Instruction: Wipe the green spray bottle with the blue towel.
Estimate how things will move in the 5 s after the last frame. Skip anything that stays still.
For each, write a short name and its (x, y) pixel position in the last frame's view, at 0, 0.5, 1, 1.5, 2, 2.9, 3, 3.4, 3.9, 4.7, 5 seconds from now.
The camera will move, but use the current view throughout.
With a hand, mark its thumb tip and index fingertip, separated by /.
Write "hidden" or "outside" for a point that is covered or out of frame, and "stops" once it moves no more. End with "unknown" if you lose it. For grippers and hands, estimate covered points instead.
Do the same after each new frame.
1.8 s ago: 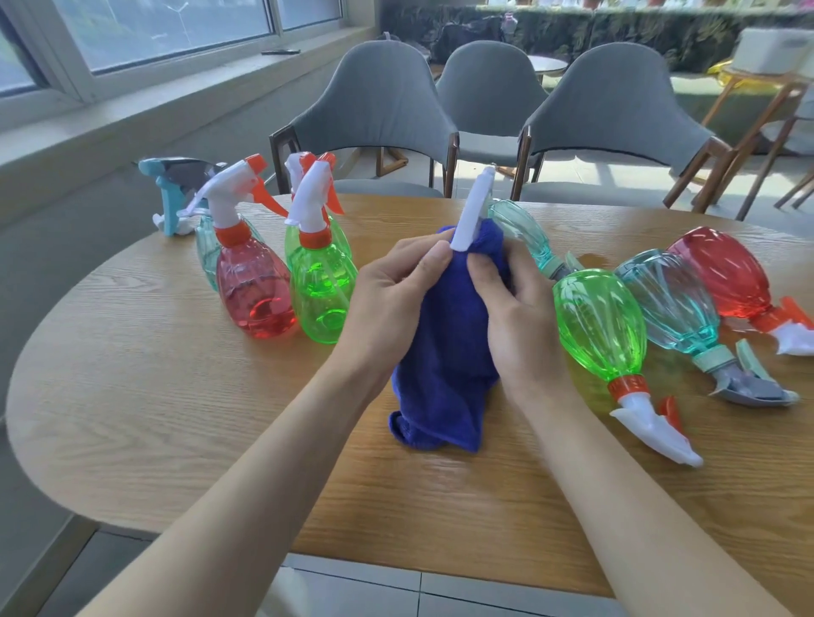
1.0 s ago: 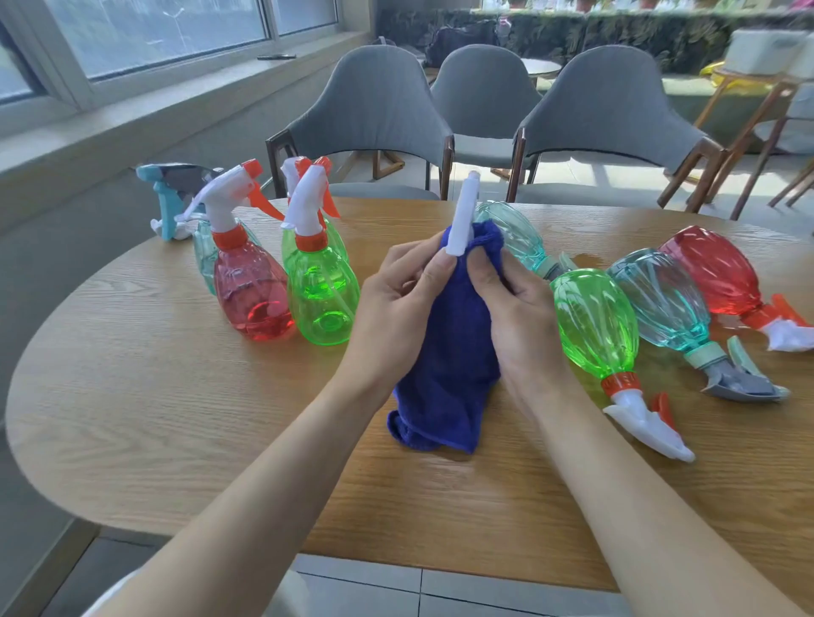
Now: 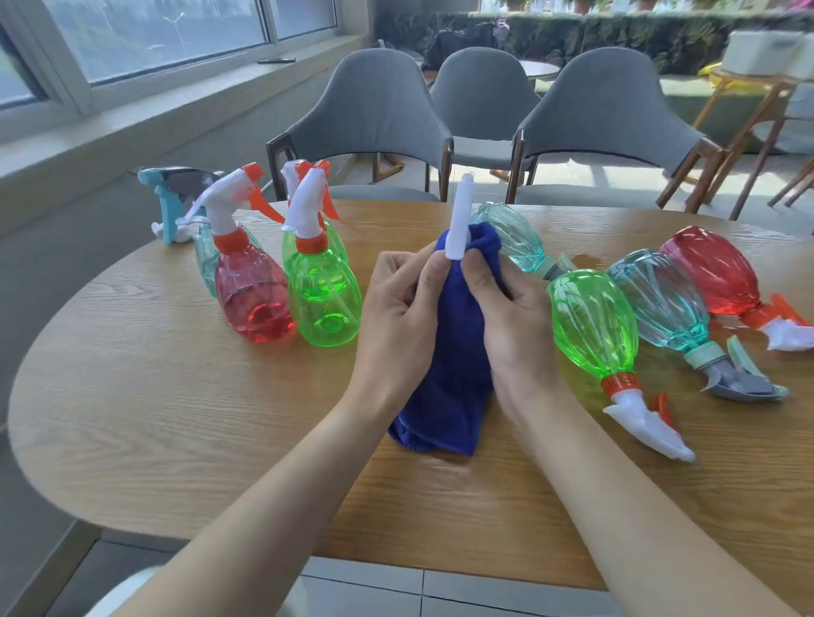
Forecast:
green spray bottle with green trigger: (448, 293) (448, 292) (442, 294) (436, 295) (431, 294) (432, 293) (429, 293) (437, 290) (441, 290) (450, 288) (440, 289)
blue towel: (454, 354) (449, 354) (458, 354) (445, 348) (469, 315) (464, 312) (446, 312) (461, 316) (462, 320) stops
left hand: (436, 259)/(454, 241) (433, 252)/(445, 251) (443, 264)/(453, 238) (426, 250)/(431, 237) (414, 232)/(435, 212) (446, 212)/(436, 235) (438, 219)/(437, 246) (431, 222)/(450, 244) (436, 227)/(456, 238) (409, 225)/(449, 231) (408, 229)/(447, 230)
right hand: (467, 256)/(454, 254) (456, 255)/(448, 243) (466, 254)/(441, 256) (453, 258)/(443, 251) (516, 228)/(490, 243) (488, 247)/(464, 217) (470, 246)/(449, 209) (480, 217)/(463, 214) (480, 215)/(465, 213) (475, 233)/(503, 246) (500, 230)/(497, 213)

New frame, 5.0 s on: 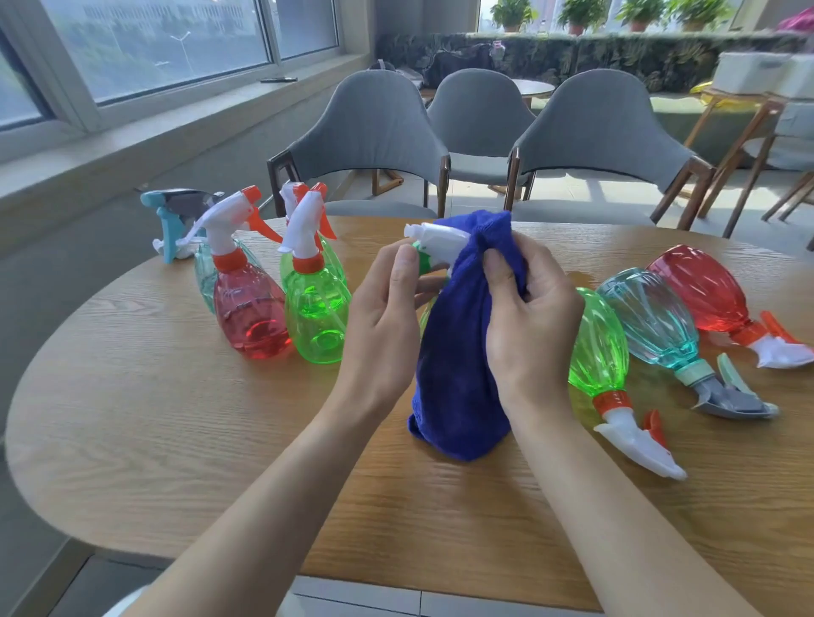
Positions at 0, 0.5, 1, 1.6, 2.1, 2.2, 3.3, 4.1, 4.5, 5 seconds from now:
green spray bottle with green trigger: (432, 309) (436, 316) (430, 313) (434, 306) (441, 307) (437, 308) (412, 312) (419, 306) (431, 316) (422, 313)
blue towel: (458, 343) (464, 360) (442, 370) (464, 347) (467, 352) (471, 355) (445, 351) (460, 347) (457, 361) (450, 361)
left hand: (401, 251)/(439, 252) (396, 258)/(416, 241) (397, 272)/(413, 224) (401, 263)/(400, 233) (422, 273)/(432, 243) (444, 283)/(446, 236) (433, 276)/(415, 250) (433, 281)/(420, 247) (432, 268)/(411, 240) (430, 268)/(418, 235)
right hand: (490, 252)/(487, 235) (498, 279)/(498, 271) (442, 275)/(422, 255) (502, 254)/(490, 250) (501, 259)/(482, 259) (507, 262)/(489, 257) (427, 244)/(439, 229) (489, 239)/(485, 232) (493, 264)/(476, 251) (471, 251)/(471, 265)

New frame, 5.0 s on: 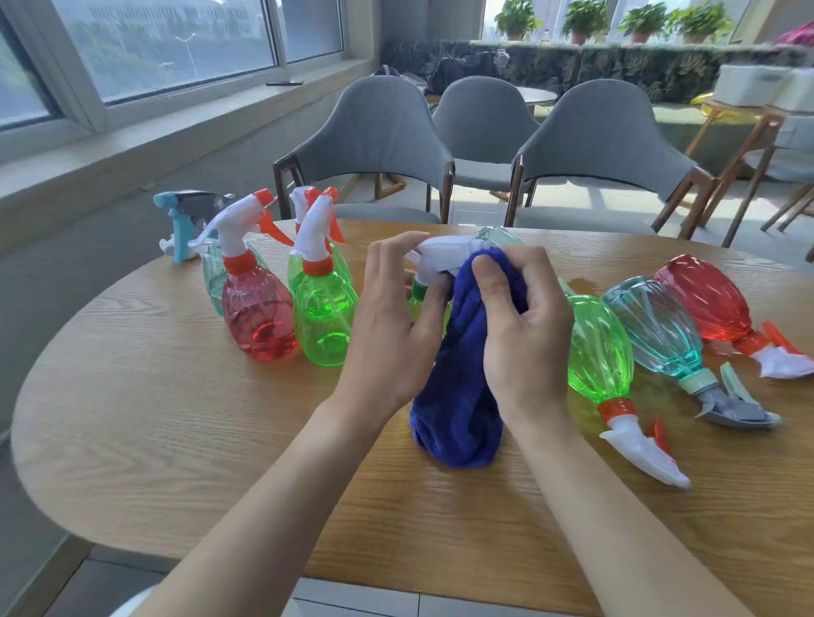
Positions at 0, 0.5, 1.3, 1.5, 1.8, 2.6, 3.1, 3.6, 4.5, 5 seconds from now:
left hand: (440, 274)/(429, 241) (438, 278)/(429, 241) (446, 277)/(437, 241) (442, 275)/(436, 238) (444, 280)/(435, 241) (437, 285)/(424, 211) (433, 281)/(437, 231) (443, 284)/(427, 227) (440, 286)/(400, 231) (432, 276)/(426, 257)
right hand: (483, 258)/(482, 272) (471, 251)/(473, 237) (456, 258)/(440, 255) (464, 261)/(456, 217) (457, 249)/(461, 219) (440, 231)/(444, 240) (435, 258)/(475, 243) (472, 253)/(473, 268) (468, 265)/(462, 291) (495, 272)/(470, 267)

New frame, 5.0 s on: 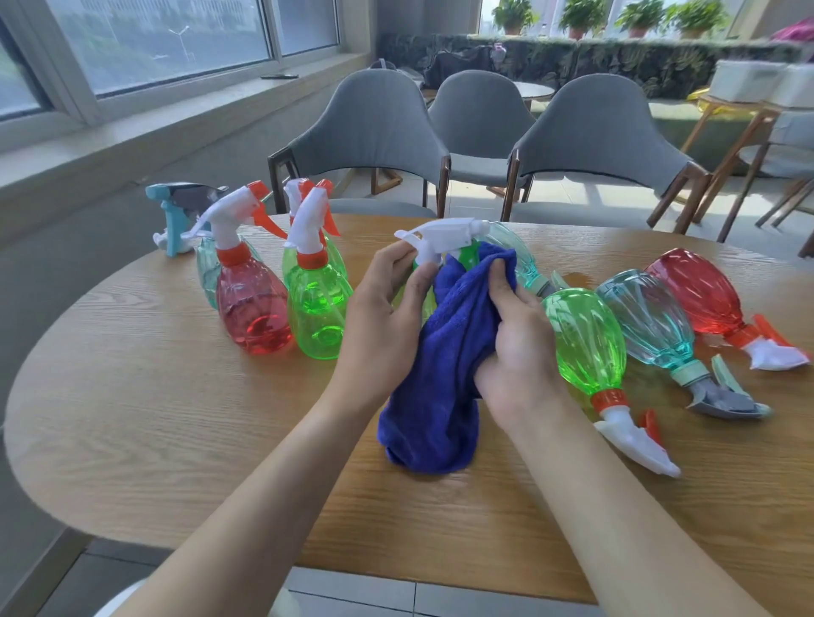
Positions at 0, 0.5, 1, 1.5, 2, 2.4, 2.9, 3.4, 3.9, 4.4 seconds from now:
green spray bottle with green trigger: (426, 302) (427, 294) (421, 297) (420, 301) (419, 297) (422, 300) (423, 299) (410, 290) (418, 273) (402, 249)
blue towel: (443, 363) (431, 382) (420, 391) (442, 365) (434, 371) (439, 373) (435, 381) (429, 404) (448, 389) (442, 394)
left hand: (425, 268)/(420, 250) (416, 265)/(422, 248) (415, 269)/(426, 258) (402, 261)/(404, 254) (405, 259)/(408, 255) (407, 264)/(410, 257) (406, 261)/(411, 254) (417, 319)/(410, 246) (435, 319)/(419, 274) (428, 325)/(418, 274)
right hand: (489, 264)/(464, 260) (443, 297)/(434, 281) (433, 271)/(427, 258) (498, 276)/(474, 273) (444, 256)/(448, 241) (485, 277)/(470, 265) (455, 274)/(455, 258) (441, 312)/(423, 306) (491, 312)/(473, 315) (501, 320)/(486, 318)

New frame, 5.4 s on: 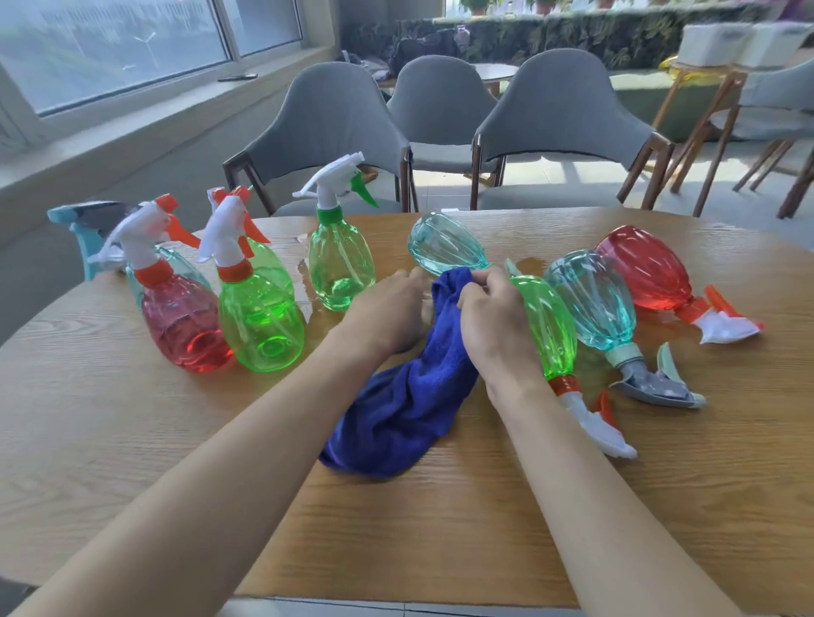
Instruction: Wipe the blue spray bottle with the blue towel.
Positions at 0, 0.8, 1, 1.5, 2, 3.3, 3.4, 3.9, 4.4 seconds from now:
blue towel: (413, 392) (419, 391) (416, 392) (412, 386) (419, 386) (374, 397) (383, 399) (394, 404) (391, 401)
light blue spray bottle with gray head: (452, 249) (471, 252) (472, 256) (445, 267) (395, 307) (320, 286) (344, 291) (355, 296) (352, 297)
left hand: (424, 301)/(419, 286) (456, 263)/(452, 234) (436, 281)/(442, 244) (445, 289)/(438, 250) (386, 286)/(402, 297) (331, 272)/(340, 276) (352, 282)/(351, 280) (385, 300)/(351, 266) (392, 318)/(359, 274)
right hand: (468, 292)/(452, 282) (470, 294)/(453, 281) (472, 294)/(455, 281) (469, 291)/(451, 280) (469, 285)/(471, 272) (366, 307)/(363, 298) (390, 282)/(388, 289) (413, 265)/(407, 288) (406, 270)/(404, 290)

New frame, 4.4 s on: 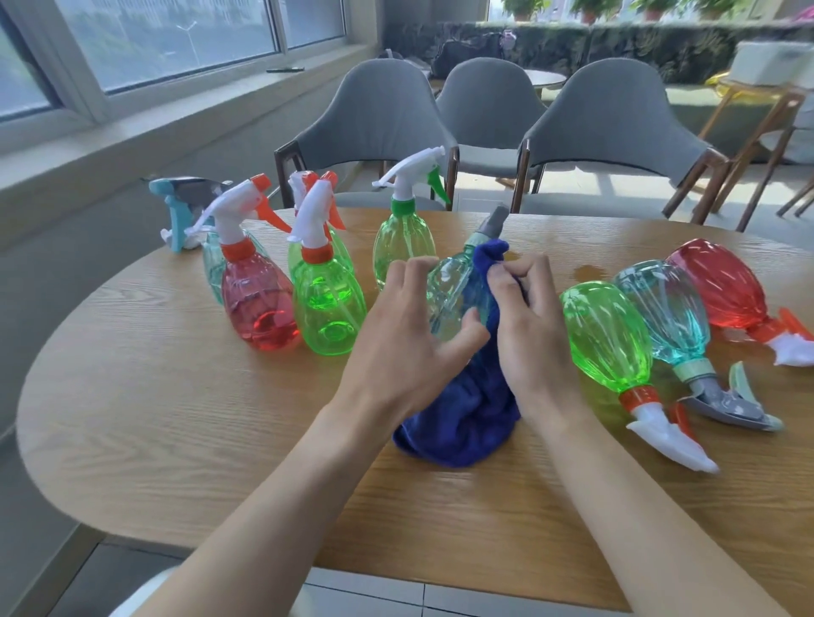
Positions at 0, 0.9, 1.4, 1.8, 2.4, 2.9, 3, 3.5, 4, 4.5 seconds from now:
blue towel: (468, 394) (464, 395) (468, 388) (455, 384) (456, 399) (456, 396) (453, 392) (447, 396) (438, 406) (434, 387)
light blue spray bottle with gray head: (458, 286) (448, 281) (453, 273) (441, 285) (458, 294) (454, 290) (442, 284) (432, 279) (460, 274) (408, 252)
left hand: (474, 312)/(441, 267) (466, 295)/(427, 257) (467, 295)/(428, 253) (426, 271)/(423, 275) (430, 268)/(443, 284) (432, 257)/(434, 278) (417, 252)/(425, 270) (408, 243)/(418, 263) (428, 254)/(433, 247) (421, 242)/(408, 252)
right hand: (492, 266)/(490, 285) (485, 254)/(495, 272) (493, 268)/(461, 268) (482, 269)/(469, 247) (499, 264)/(472, 259) (491, 270)/(456, 276) (478, 273)/(448, 276) (475, 271)/(441, 274) (501, 263)/(459, 265) (444, 302)/(446, 274)

